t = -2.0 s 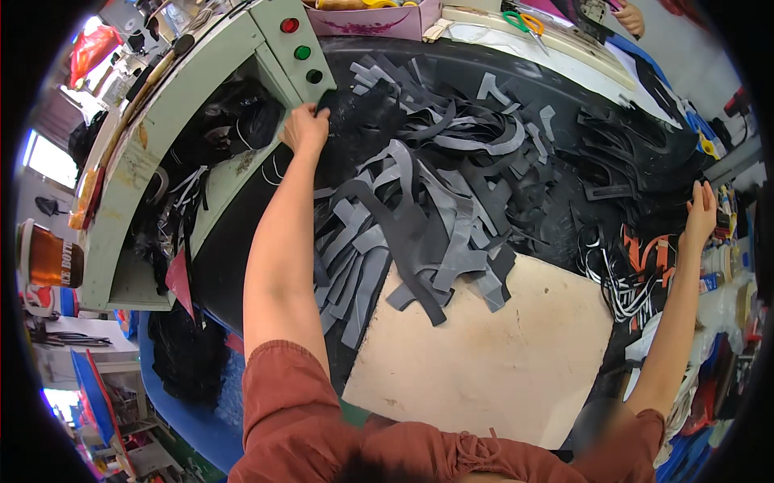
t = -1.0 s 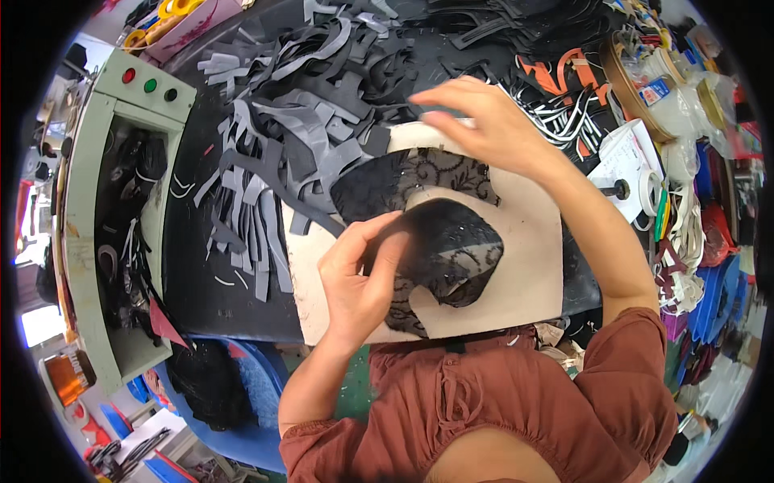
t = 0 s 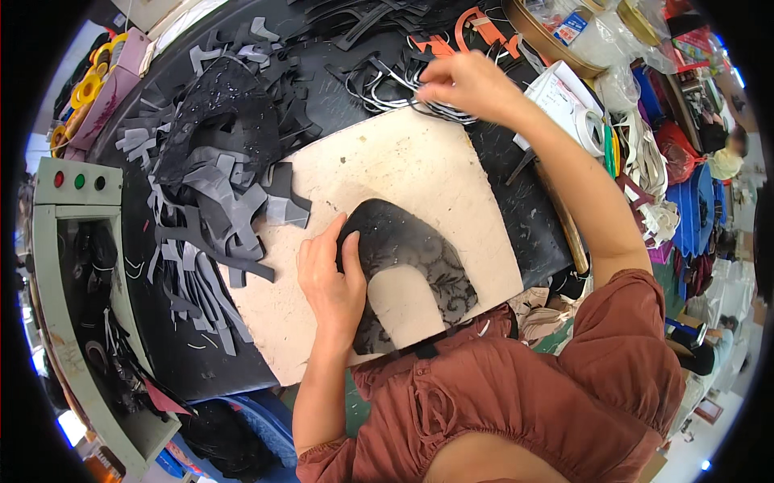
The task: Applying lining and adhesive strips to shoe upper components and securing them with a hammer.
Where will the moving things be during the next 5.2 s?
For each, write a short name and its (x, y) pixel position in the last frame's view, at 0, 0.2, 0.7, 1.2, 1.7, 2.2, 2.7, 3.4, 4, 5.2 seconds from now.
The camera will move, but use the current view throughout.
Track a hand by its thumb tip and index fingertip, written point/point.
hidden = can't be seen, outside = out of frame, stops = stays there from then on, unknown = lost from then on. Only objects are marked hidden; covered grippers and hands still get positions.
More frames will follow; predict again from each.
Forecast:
black adhesive strip: (417, 91) (426, 76) (439, 191) (472, 151) (480, 203) (475, 208) (469, 197) (388, 238) (436, 281) (289, 228)
white backing paper strip: hidden hidden (424, 192) (474, 153) (481, 208) (476, 210) (470, 200) (496, 158) (582, 345) hidden
left hand: (351, 237)/(342, 219) (353, 232)/(344, 211) (351, 177)/(374, 172) (412, 254)/(404, 230) (447, 280)/(435, 254) (396, 274)/(393, 250) (416, 294)/(435, 261) (244, 319)/(240, 305) (397, 291)/(419, 268) (292, 266)/(305, 251)
right hand: (421, 88)/(426, 80) (441, 74)/(437, 66) (466, 203)/(453, 191) (446, 236)/(444, 227) (477, 275)/(477, 268) (555, 284)/(547, 276) (475, 297)/(459, 280) (565, 116)/(562, 106) (576, 367)/(566, 346) (346, 265)/(339, 248)

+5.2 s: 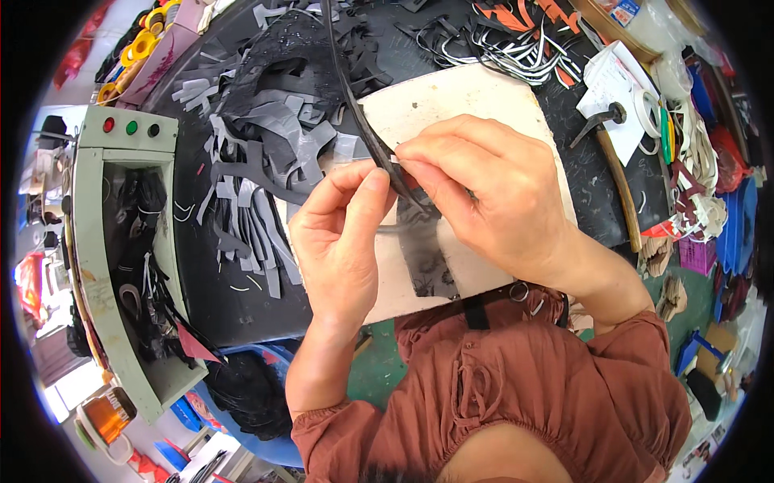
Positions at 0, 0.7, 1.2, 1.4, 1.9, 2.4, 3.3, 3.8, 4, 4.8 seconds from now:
black adhesive strip: (369, 139) (208, 205) (446, 171) (442, 164) (508, 124) (474, 171) (457, 226) (446, 229) stops
left hand: (366, 180)/(380, 168) (245, 243)/(244, 217) unknown
right hand: (424, 180)/(420, 159) (551, 221)/(553, 225) (421, 254)/(410, 217) (447, 281)/(441, 270) (476, 201)/(453, 178) (455, 228)/(451, 211) (464, 273)/(480, 271) (459, 270)/(483, 272) (461, 268)/(480, 266) (481, 279)/(496, 267)

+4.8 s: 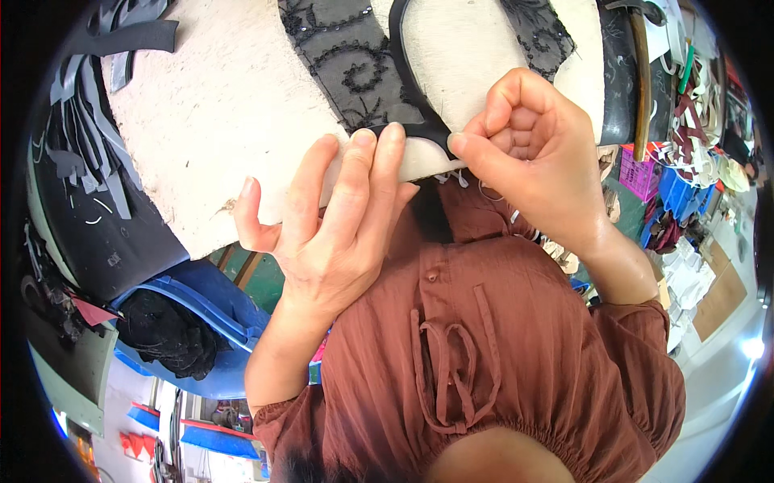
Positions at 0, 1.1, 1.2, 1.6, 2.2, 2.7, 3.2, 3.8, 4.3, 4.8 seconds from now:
black adhesive strip: (403, 60) (399, 41) (395, 36) (414, 39) (387, 39) (387, 1) outside outside outside outside
left hand: (399, 176)/(388, 142) (451, 181)/(422, 129) (444, 170)/(425, 129) (448, 147)/(441, 127) (437, 146)/(428, 112) (435, 138)/(397, 82) (435, 134)/(376, 61) (440, 133)/(364, 69) (444, 103)/(369, 65) (437, 101)/(365, 62)
right hand: (457, 145)/(492, 128) (408, 23)/outside (402, 32)/outside (434, 8)/outside (380, 14)/outside outside outside outside outside outside

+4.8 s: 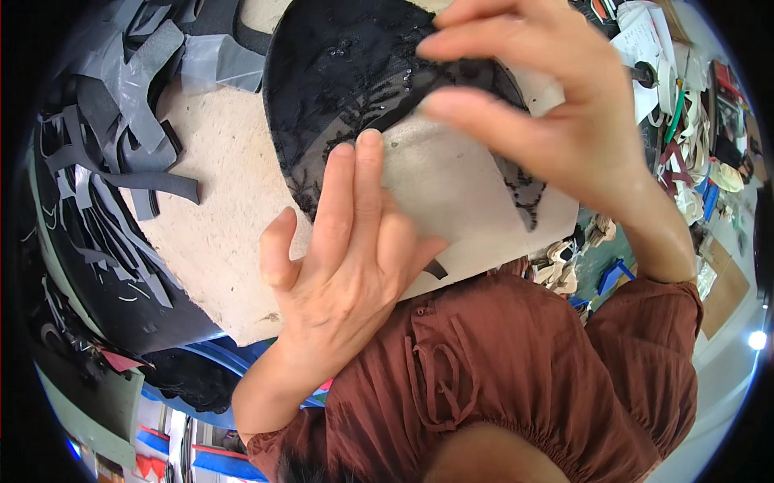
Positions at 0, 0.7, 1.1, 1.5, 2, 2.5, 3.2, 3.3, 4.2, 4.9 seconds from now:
black lace shoe upper: (363, 82) (363, 82) (374, 75) (372, 70) (384, 63) (401, 67) (424, 67) stops
black adhesive strip: (405, 106) (449, 92) (451, 100) (462, 102) (480, 107) (495, 122) (496, 136) (497, 138) (502, 149) (498, 146)
left hand: (433, 232)/(373, 210) (368, 189)/(375, 157) (365, 179)/(393, 119) (383, 174)/(406, 108) (394, 156)/(437, 98) (381, 163)/(423, 103) (424, 159)/(458, 97) (429, 162)/(463, 102) (492, 169)/(463, 98) (497, 201)/(452, 103)
right hand: (457, 83)/(451, 53) (504, 114)/(517, 95) (496, 114)/(504, 115) (487, 120)/(494, 130) (495, 124)/(489, 127) (580, 188)/(576, 167) (525, 225)/(538, 214) (521, 225)/(531, 221) (517, 219)/(526, 230) (547, 168)/(561, 158)

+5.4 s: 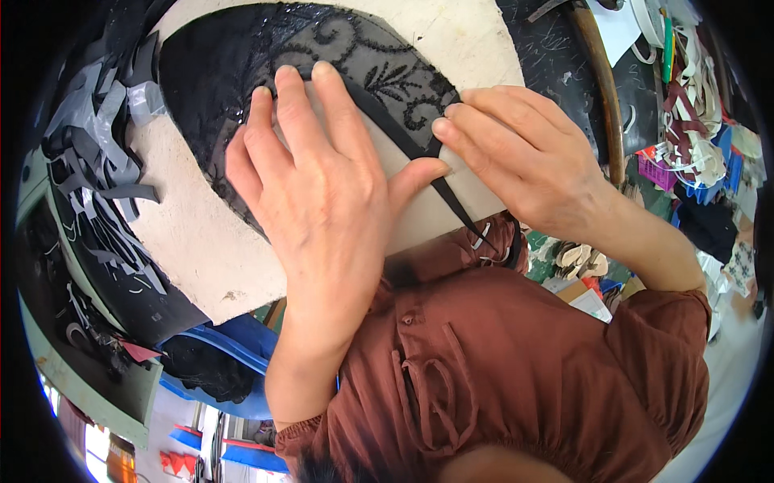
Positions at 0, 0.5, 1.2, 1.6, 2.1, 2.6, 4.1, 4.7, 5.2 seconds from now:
black lace shoe upper: (269, 58) (269, 58) (261, 53) (203, 106) (203, 106) (203, 106) (203, 106) (203, 106) (241, 58)
black adhesive strip: (363, 103) (363, 99) (314, 69) (228, 126) (228, 126) (228, 126) (228, 126) (228, 126) (344, 232)
dark grey U-shaped lining: (87, 185) (87, 185) (87, 185) (87, 185) (85, 171) (43, 316) (77, 344) (269, 126) (271, 68)
dark grey U-shaped lining: hidden hidden hidden hidden hidden hidden (174, 333) (110, 229) (109, 244)
left hand: (424, 160)/(321, 76) (430, 173)/(330, 78) (380, 166)/(303, 77) (231, 192)/(180, 140) (65, 198)/(53, 190) (58, 367)/(46, 332) (69, 362)/(77, 344) (60, 256)/(47, 249) (205, 128)/(211, 104)
right hand: (477, 162)/(456, 128) (460, 173)/(427, 130) (412, 131)/(368, 78) (399, 62)/(355, 58) (108, 207)/(89, 221) unknown

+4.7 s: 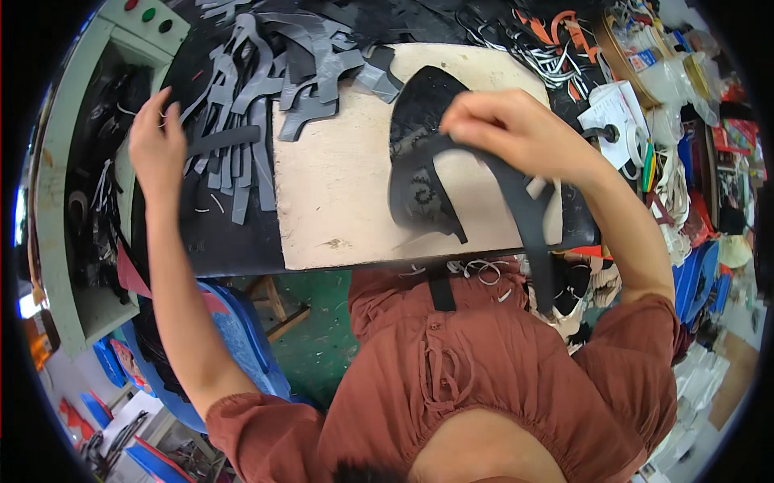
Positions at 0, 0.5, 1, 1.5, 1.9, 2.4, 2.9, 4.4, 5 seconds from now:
black lace shoe upper: (426, 127) (438, 103) (578, 118) (656, 198) (653, 162) (481, 51) (449, 75) (421, 81) (403, 97)
black adhesive strip: (450, 215) (455, 223) (561, 136) (642, 222) (648, 194) (494, 79) (456, 99) (424, 103) (408, 117)
dark grey U-shaped lining: (466, 140) (440, 120) (442, 103) (459, 99) (460, 102) (453, 99) stops
left hand: (172, 105)/(165, 87) (407, 122)/(407, 114) (418, 95)/(420, 74) (454, 123)/(447, 81) (494, 171)/(496, 120) (427, 78)/(385, 16) (405, 104)/(400, 89) (404, 107)/(395, 96) (393, 129)/(386, 110)
right hand: (457, 134)/(455, 136) (453, 83)/(454, 71) (626, 124)/(627, 118) (700, 194)/(697, 181) (697, 154)/(694, 139) (522, 72)/(515, 86) (487, 93)/(489, 100) (468, 108)/(448, 87) (433, 148)/(431, 117)

